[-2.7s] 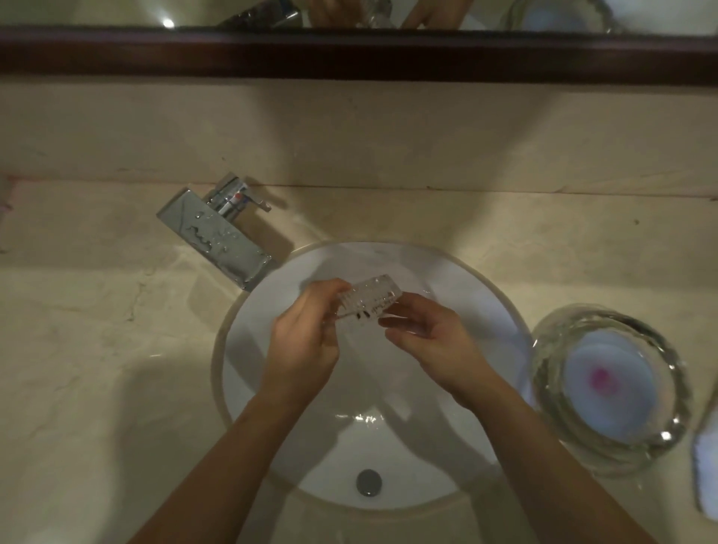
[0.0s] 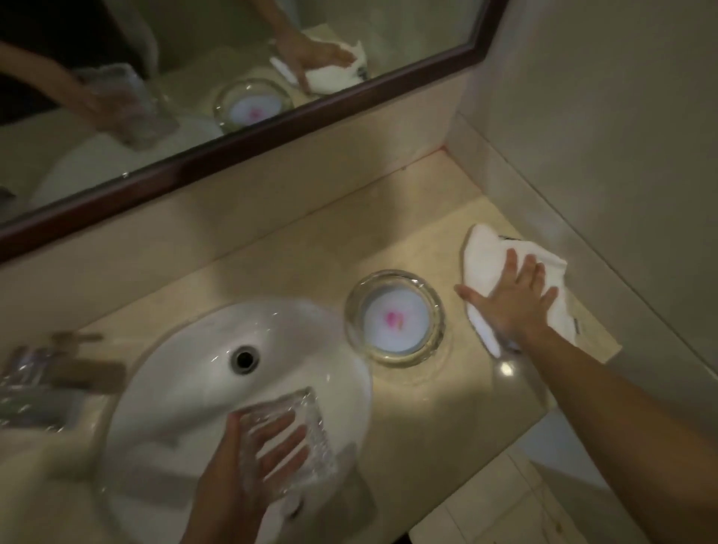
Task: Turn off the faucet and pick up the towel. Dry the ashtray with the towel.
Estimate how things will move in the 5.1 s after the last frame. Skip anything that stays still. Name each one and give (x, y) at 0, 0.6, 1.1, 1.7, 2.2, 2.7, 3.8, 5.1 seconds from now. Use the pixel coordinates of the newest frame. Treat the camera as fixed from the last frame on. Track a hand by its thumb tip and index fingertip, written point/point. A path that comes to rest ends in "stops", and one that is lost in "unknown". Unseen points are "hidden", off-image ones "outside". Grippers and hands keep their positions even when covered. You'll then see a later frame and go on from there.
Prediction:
square ribbed glass ashtray: (287, 445) (304, 404) (292, 410) (311, 422) (326, 390) (229, 395) outside outside
white towel with dark flower logo: (519, 289) (522, 290) (528, 283) (527, 283) (523, 287) (261, 301) (150, 314) (175, 434)
left hand: (234, 402)/(278, 400) (253, 366)/(294, 364) (238, 376)/(277, 367) (270, 392)/(305, 380) (273, 354)/(314, 349) (136, 323)/(207, 298) outside/(66, 335) outside/(39, 375)
right hand: (457, 285)/(515, 251) (467, 303)/(514, 267) (464, 287)/(515, 263) (480, 279)/(507, 262) (544, 271)/(522, 283) (221, 374)/(198, 272) outside outside

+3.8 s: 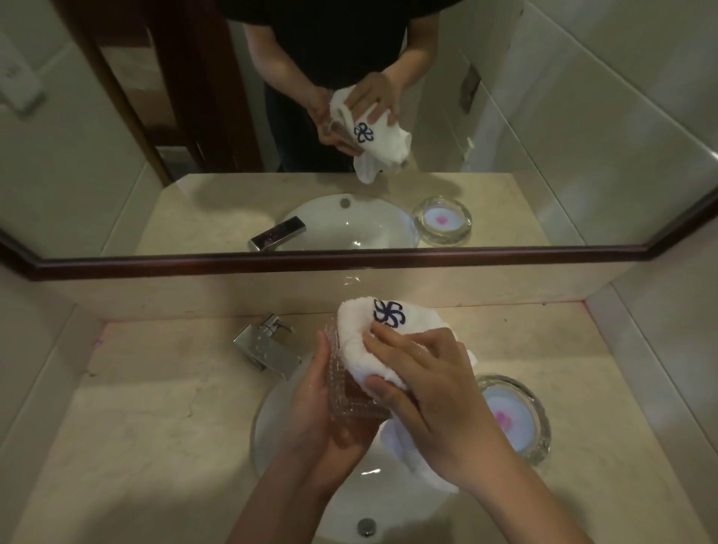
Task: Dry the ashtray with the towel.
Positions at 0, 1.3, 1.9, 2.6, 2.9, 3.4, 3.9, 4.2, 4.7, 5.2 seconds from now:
square ribbed glass ashtray: (353, 381) (344, 393) (336, 407) (348, 399) (333, 378) (354, 418) (342, 443) (349, 446) (347, 408) (340, 403)
white towel with dark flower logo: (398, 342) (382, 426) (443, 457) (411, 429) (406, 453) (429, 418) (429, 472) (429, 486) (403, 481) (408, 463)
left hand: (341, 334)/(392, 340) (318, 342)/(379, 355) (303, 346)/(371, 361) (313, 352)/(317, 335) (290, 338)/(296, 330) (340, 358)/(347, 345) (318, 353)/(352, 359) (336, 354)/(347, 363) (311, 372)/(322, 364) (303, 350)/(319, 346)
right hand: (377, 370)/(369, 332) (382, 349)/(367, 379) (433, 333)/(422, 379) (447, 339)/(404, 349) (440, 359)/(397, 380) (458, 326)/(417, 343) (381, 414)/(376, 372) (386, 439)/(376, 387) (378, 411)/(392, 378) (377, 385)/(388, 370)

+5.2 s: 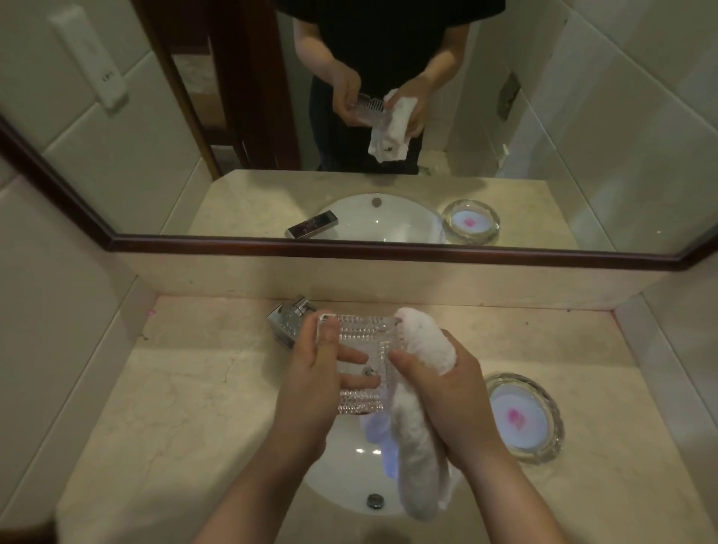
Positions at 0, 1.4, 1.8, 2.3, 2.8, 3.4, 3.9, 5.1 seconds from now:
square ribbed glass ashtray: (359, 363) (360, 382) (362, 376) (363, 413) (366, 406) (346, 393) (364, 385) (351, 380)
white towel with dark flower logo: (415, 415) (409, 434) (394, 442) (444, 413) (422, 446) (406, 462) (413, 439) (428, 397)
left hand: (331, 314)/(345, 314) (331, 343)/(340, 342) (338, 338)/(342, 332) (370, 349)/(383, 339) (340, 347)/(348, 351) (320, 358)/(331, 366) (334, 328)/(356, 340) (331, 314)/(362, 300)
right hand: (393, 352)/(404, 341) (386, 377)/(407, 377) (381, 384)/(399, 380) (392, 373)/(416, 361) (398, 390)/(406, 380) (374, 438)/(389, 421) (382, 401)/(395, 362) (454, 320)/(426, 327)

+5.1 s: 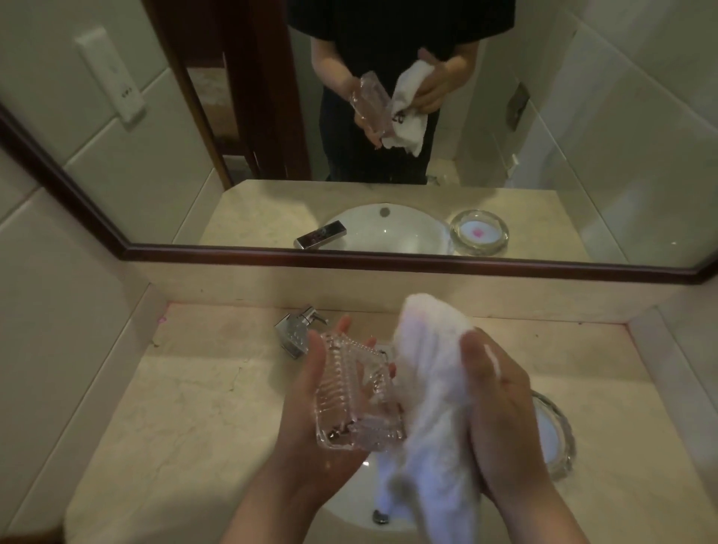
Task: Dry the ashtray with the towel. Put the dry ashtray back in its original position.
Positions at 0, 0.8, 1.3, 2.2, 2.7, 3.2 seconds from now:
square ribbed glass ashtray: (357, 395) (314, 405) (312, 409) (352, 403) (421, 402) (438, 407)
white towel with dark flower logo: (434, 415) (348, 426) (354, 426) (386, 444) (472, 465) hidden
left hand: (337, 329)/(369, 313) (289, 347)/(366, 348) (282, 356)/(344, 337) (353, 347)/(359, 312) (406, 345)/(406, 321) (438, 353)/(438, 342)
right hand: (460, 337)/(432, 343) (356, 418)/(344, 383) (355, 399)/(368, 388) (398, 355)/(392, 349) (524, 395)/(488, 410) unknown

